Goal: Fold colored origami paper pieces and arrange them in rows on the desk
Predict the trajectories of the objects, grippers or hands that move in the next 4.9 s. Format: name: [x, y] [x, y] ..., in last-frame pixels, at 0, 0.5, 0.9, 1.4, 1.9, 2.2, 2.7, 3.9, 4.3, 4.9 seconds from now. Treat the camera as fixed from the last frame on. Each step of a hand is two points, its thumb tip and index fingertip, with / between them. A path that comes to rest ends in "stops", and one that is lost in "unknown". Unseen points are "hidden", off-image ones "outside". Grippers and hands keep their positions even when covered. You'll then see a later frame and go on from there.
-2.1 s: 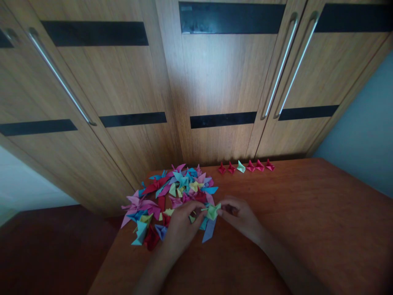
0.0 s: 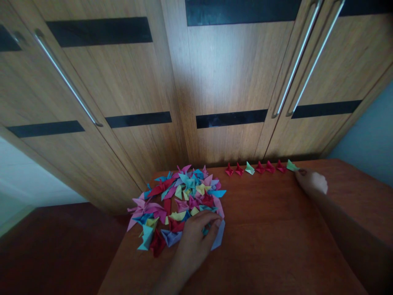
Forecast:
turquoise origami boat: hidden [207, 211] [207, 211] [206, 211] [214, 207] [230, 224] [303, 160] [303, 165] stops
left hand: [219, 221]/[225, 227] [172, 199]/[175, 189] [204, 209]/[206, 202] [196, 211]/[202, 208] [203, 210]/[204, 204] [220, 223]/[225, 220] [223, 227]/[229, 225] [224, 231]/[233, 231] [224, 230]/[233, 228] [162, 224]/[170, 218]
right hand: [295, 173]/[298, 172] [269, 186]/[266, 186] [256, 193]/[254, 194] [256, 194]/[254, 195] [254, 197]/[251, 198] [236, 225]/[233, 222] [311, 169]/[311, 168] [304, 173]/[309, 172] [309, 173]/[315, 173] [287, 190]/[286, 189]

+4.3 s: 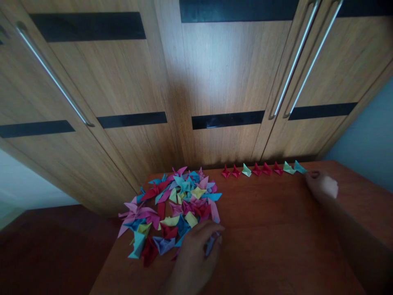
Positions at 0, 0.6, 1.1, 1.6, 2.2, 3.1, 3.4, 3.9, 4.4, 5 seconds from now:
lavender origami boat: [163, 244] [163, 244] [163, 244] [167, 247] [238, 221] [330, 165] [313, 167] stops
left hand: [219, 238]/[228, 235] [154, 231]/[163, 224] [155, 250]/[166, 242] [157, 249]/[163, 242] [226, 219]/[233, 220] [234, 252]/[244, 244] [232, 255]/[245, 248] [233, 259]/[248, 251] [231, 254]/[244, 246] [191, 210]/[196, 202]
right hand: [306, 175]/[311, 175] [284, 194]/[282, 191] [268, 200]/[266, 199] [267, 200]/[265, 199] [259, 211]/[251, 209] [335, 173]/[339, 173] [317, 173]/[323, 173] [311, 173]/[317, 172] unknown

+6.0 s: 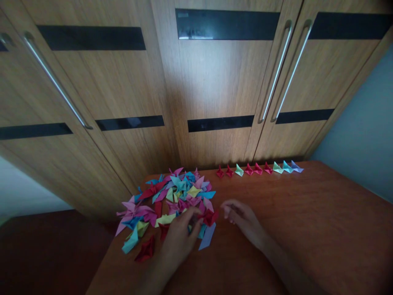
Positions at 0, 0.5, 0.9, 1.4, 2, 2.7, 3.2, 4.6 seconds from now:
red origami boat: [209, 217] [211, 222] [210, 221] [284, 171] [298, 173] stops
left hand: [201, 220]/[202, 219] [205, 222]/[209, 223] [203, 218]/[208, 221] [206, 224]/[212, 224] [208, 226]/[215, 227] [209, 228]/[216, 228] [206, 227]/[215, 227] [165, 209]/[169, 209]
right hand: [227, 207]/[223, 210] [216, 223]/[216, 224] [218, 221]/[218, 224] [288, 179]/[289, 179] [299, 179]/[305, 178] [297, 177]/[302, 176] [308, 177]/[313, 179] [230, 200]/[229, 202]

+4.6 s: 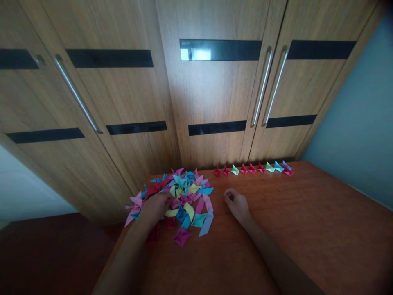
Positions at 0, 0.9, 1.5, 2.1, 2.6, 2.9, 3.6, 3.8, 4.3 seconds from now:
light pink origami boat: [174, 202] [220, 213] [256, 178] [282, 174] stops
pale blue origami boat: hidden hidden hidden [181, 182] [181, 182] [181, 182] [181, 182] [183, 183] [193, 181]
left hand: [168, 202]/[172, 203] [214, 218]/[218, 218] [216, 217]/[220, 216] [218, 221]/[223, 221] [218, 221]/[224, 222] [212, 216]/[218, 214] [179, 189]/[178, 187] [180, 188]/[179, 187] [187, 185]/[187, 181]
right hand: [226, 195]/[225, 197] [224, 211]/[223, 216] [264, 183]/[262, 184] [284, 179]/[290, 179] [280, 175]/[287, 177] [284, 177]/[292, 176] [249, 187]/[248, 184] stops

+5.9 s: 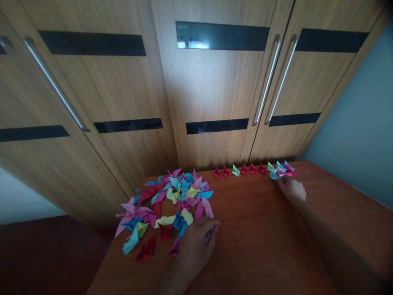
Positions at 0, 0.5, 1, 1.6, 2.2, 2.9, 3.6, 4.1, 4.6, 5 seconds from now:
magenta origami boat: [183, 206] [183, 206] [183, 206] [183, 206] [184, 206] [209, 187] [255, 188] [264, 174] stops
left hand: [214, 228]/[223, 227] [222, 239]/[231, 236] [220, 238]/[229, 234] [178, 204]/[181, 195] [176, 207]/[181, 206] [202, 190]/[205, 190] [241, 204]/[241, 194] [242, 210]/[247, 204] stops
right hand: [277, 180]/[281, 180] [274, 178]/[279, 178] [276, 177]/[285, 176] [233, 199]/[233, 206] [233, 201]/[233, 207] [244, 197]/[240, 197] [263, 188]/[261, 188] [265, 178]/[269, 179] [264, 178]/[269, 178] [256, 190]/[257, 189]

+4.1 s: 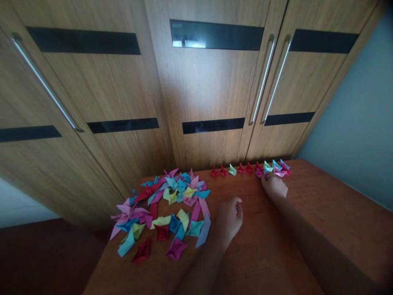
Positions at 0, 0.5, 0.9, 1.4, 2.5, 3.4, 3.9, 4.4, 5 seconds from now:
teal origami boat: [195, 229] [195, 229] [195, 229] [195, 229] [218, 204] [234, 203] [254, 176] [251, 174] [250, 174]
left hand: [239, 209]/[243, 203] [239, 208]/[244, 204] [239, 210]/[245, 203] [189, 229]/[191, 226] [209, 209]/[210, 208] [230, 210]/[231, 207] [235, 217]/[240, 213] [236, 220]/[242, 215] [235, 220]/[243, 215]
right hand: [261, 177]/[265, 178] [260, 177]/[265, 176] [253, 189]/[253, 188] [248, 195]/[246, 196] [248, 194]/[246, 195] [242, 201]/[242, 205] [258, 181]/[260, 183] [252, 179]/[256, 179] [252, 179]/[255, 180]

